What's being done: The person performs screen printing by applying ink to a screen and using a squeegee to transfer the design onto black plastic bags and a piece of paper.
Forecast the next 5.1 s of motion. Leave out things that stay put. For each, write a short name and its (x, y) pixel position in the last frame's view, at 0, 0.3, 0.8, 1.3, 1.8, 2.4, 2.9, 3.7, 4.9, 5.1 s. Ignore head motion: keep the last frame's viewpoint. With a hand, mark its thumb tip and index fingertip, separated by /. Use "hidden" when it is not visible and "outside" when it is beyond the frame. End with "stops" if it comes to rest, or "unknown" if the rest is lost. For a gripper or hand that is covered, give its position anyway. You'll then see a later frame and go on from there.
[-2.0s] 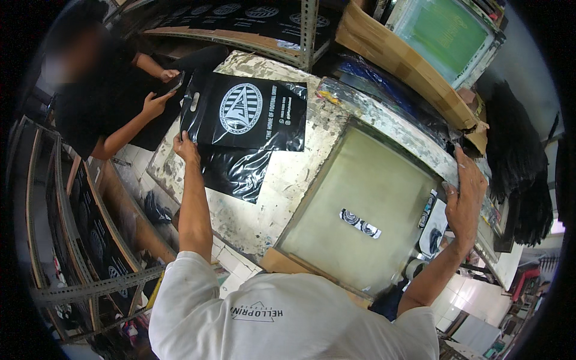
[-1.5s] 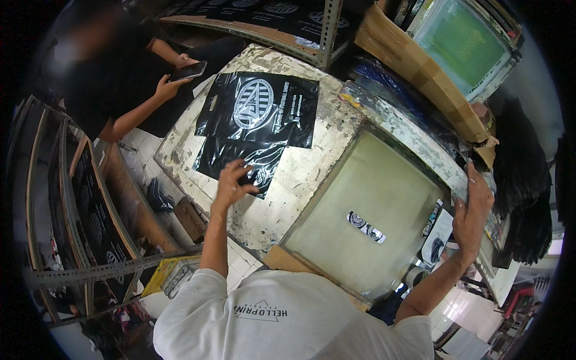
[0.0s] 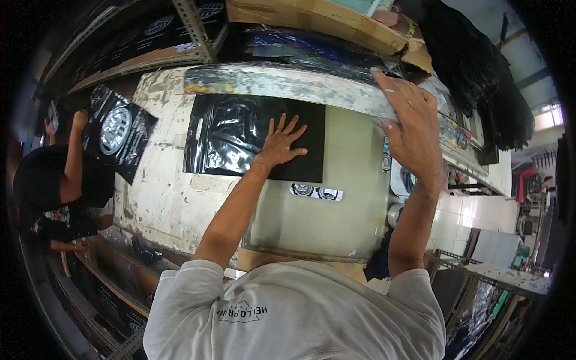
black plastic bag: (255, 137) (290, 133) (313, 141) (315, 142) (320, 159) stops
screen printing frame with green mesh: (320, 85) (326, 86) (334, 84) (327, 83) (322, 105) (308, 137) stops
ink-stained squeegee: hidden hidden hidden hidden hidden (328, 80) (326, 80) (331, 172) (338, 86) (331, 82)
left hand: (306, 154)/(305, 127) (344, 150)/(343, 125) (367, 167)/(366, 142) (332, 163)/(331, 132) (271, 147)/(243, 120) (257, 198)/(226, 175) (258, 199)/(230, 176) (258, 196)/(229, 173) (257, 201)/(228, 180) (253, 198)/(227, 180)
right hand: (391, 119)/(378, 73) (390, 114)/(379, 68) (387, 112)/(377, 67) (388, 109)/(377, 65) (380, 141)/(373, 97) (335, 114)/(334, 83) (333, 88)/(329, 75) (334, 180)/(321, 156) (331, 98)/(325, 70) (329, 97)/(330, 65)

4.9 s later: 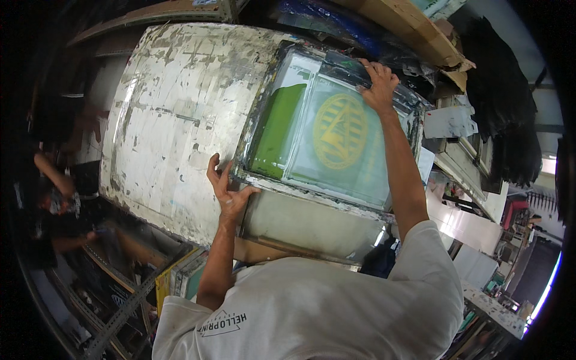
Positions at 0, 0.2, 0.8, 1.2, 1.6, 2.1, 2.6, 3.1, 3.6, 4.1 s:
black plastic bag: (374, 189) (374, 189) (374, 189) (374, 189) (366, 167) (364, 168) (281, 159) (152, 183) stops
screen printing frame with green mesh: (331, 130) (332, 127) (352, 102) (361, 83) (361, 85) (361, 85) (349, 73) (361, 81) (348, 106) (355, 131)
roll of tape: (406, 232) (406, 232) (406, 232) (406, 232) (406, 232) (406, 232) (406, 232) (406, 232) (405, 225) (404, 220)
left hand: (263, 189)/(233, 161) (258, 184)/(231, 160) (243, 105)/(206, 84) (256, 133)/(229, 120) (270, 150)/(249, 140) (271, 144)/(255, 135) (188, 124)/(175, 118) (128, 146)/(113, 154) (236, 137)/(265, 123) (235, 150)/(261, 139)
right hand: (360, 89)/(362, 59) (360, 88)/(371, 55) (431, 182)/(445, 145) (451, 160)/(467, 126) (451, 162)/(466, 125) (449, 164)/(464, 127) (453, 165)/(466, 126) (445, 166)/(460, 130) (410, 196)/(433, 183) (387, 227)/(394, 220)

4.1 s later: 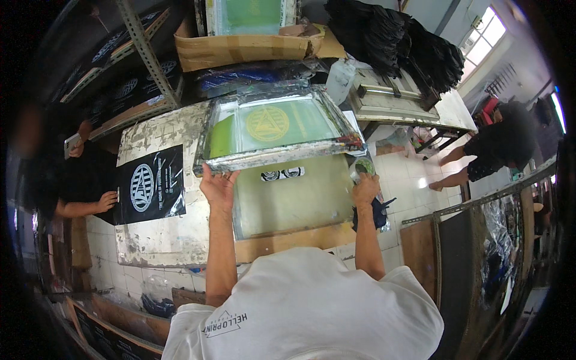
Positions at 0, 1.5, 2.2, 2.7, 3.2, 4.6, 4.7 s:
screen printing frame with green mesh: (277, 128) (273, 139) stops
ink-stained squeegee: (275, 94) (271, 103) (287, 144) (290, 146) (278, 104) (282, 87) (281, 87)
roll of tape: (364, 168) (328, 179) stops
left hand: (202, 163)/(217, 155) (225, 213)/(209, 219) (231, 211)/(216, 216) (232, 212)/(216, 218) (231, 216)/(216, 220) (285, 80)/(281, 74) (284, 80)/(280, 73)
right hand: (358, 184)/(359, 176) (298, 105)/(299, 83) (294, 144)/(277, 118) (295, 147)/(281, 125) (282, 104)/(269, 85) (318, 77)/(320, 71) (318, 73)/(320, 68)

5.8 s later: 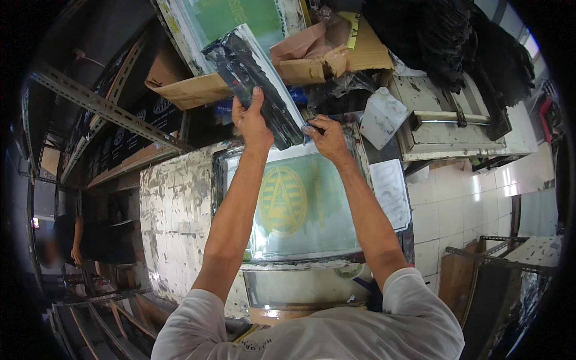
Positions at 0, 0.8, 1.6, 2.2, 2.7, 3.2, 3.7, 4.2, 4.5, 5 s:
ink-stained squeegee: (258, 88) (195, 213) (203, 315) (206, 347) (206, 357) outside (199, 345) (189, 322) stops
small blue scraper card: (311, 129) (358, 168) (401, 240) (406, 176) (300, 298) (218, 306) hidden hidden hidden hidden
pile of dark navy rags: (382, 295) (382, 295) (382, 295) (382, 295) (382, 295) (382, 295) (382, 295) (382, 295) (380, 295) (366, 308)
left hand: (258, 88)/(252, 84) (178, 219)/(183, 198) (189, 321)/(195, 305) (197, 353)/(197, 345) outside/(199, 356) outside/(201, 359) (190, 349)/(194, 339) (177, 327)/(181, 316) stops
right hand: (304, 129)/(307, 124) (356, 164)/(358, 160) (397, 243)/(399, 230) (402, 181)/(404, 169) (299, 302)/(296, 293) (220, 312)/(217, 302) (302, 327)/(300, 321) (391, 282)/(398, 277) (390, 279)/(393, 276) (389, 296)/(392, 289)

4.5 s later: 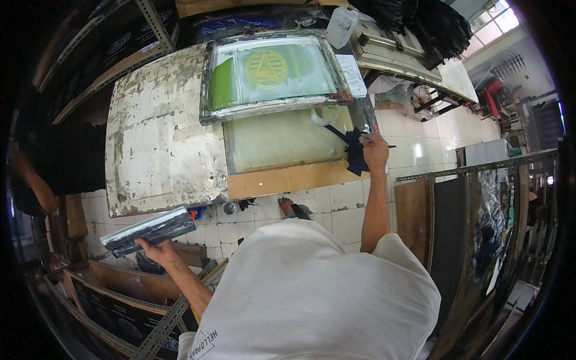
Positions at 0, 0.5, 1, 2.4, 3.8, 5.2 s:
ink-stained squeegee: (148, 231) (150, 239) (149, 246) (151, 250) (155, 262) (159, 256)
pile of dark navy rags: (356, 150) (351, 145) (349, 148) (334, 150) (340, 158) (340, 158)
dark navy cloth strip: hidden hidden hidden hidden (295, 158) (338, 126)
left hand: (134, 239)/(140, 226) (139, 247)/(142, 235) (137, 253)/(141, 241) (139, 258)/(142, 246) (144, 270)/(146, 257) (147, 266)/(151, 252)
right hand: (361, 139)/(363, 135) (367, 132)/(368, 129) (335, 148)/(340, 139) (349, 113)/(346, 111) (306, 154)/(307, 144) (349, 119)/(347, 108)

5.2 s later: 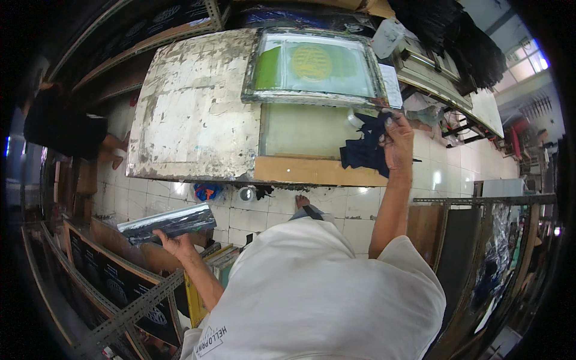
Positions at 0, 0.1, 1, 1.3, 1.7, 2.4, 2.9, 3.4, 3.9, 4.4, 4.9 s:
ink-stained squeegee: (167, 223) (168, 224) (167, 207) (171, 202) (167, 206) (168, 209) (166, 207) (168, 206) (155, 211) (153, 222) (153, 224)
dark navy cloth strip: (374, 126) (349, 130) (234, 142) (130, 168) (134, 178) (145, 185) (147, 160) (143, 171) (149, 191) (172, 212) (191, 213)
left hand: (153, 230)/(160, 218) (154, 230)/(161, 219) (164, 210)/(162, 205) (173, 203)/(166, 198) (173, 207)/(166, 202) (171, 207)/(166, 205) (167, 206)/(162, 203) (170, 206)/(164, 202) (155, 211)/(152, 208) (141, 224)/(141, 220) (137, 230)/(141, 224)
right hand: (386, 121)/(385, 112) (363, 124)/(361, 116) (242, 145)/(233, 137) (139, 172)/(130, 162) (129, 168)/(127, 161) (135, 176)/(136, 172) (139, 151)/(140, 144) (135, 171)/(134, 164) (138, 189)/(144, 186) (170, 207)/(174, 204) (187, 207)/(190, 201)

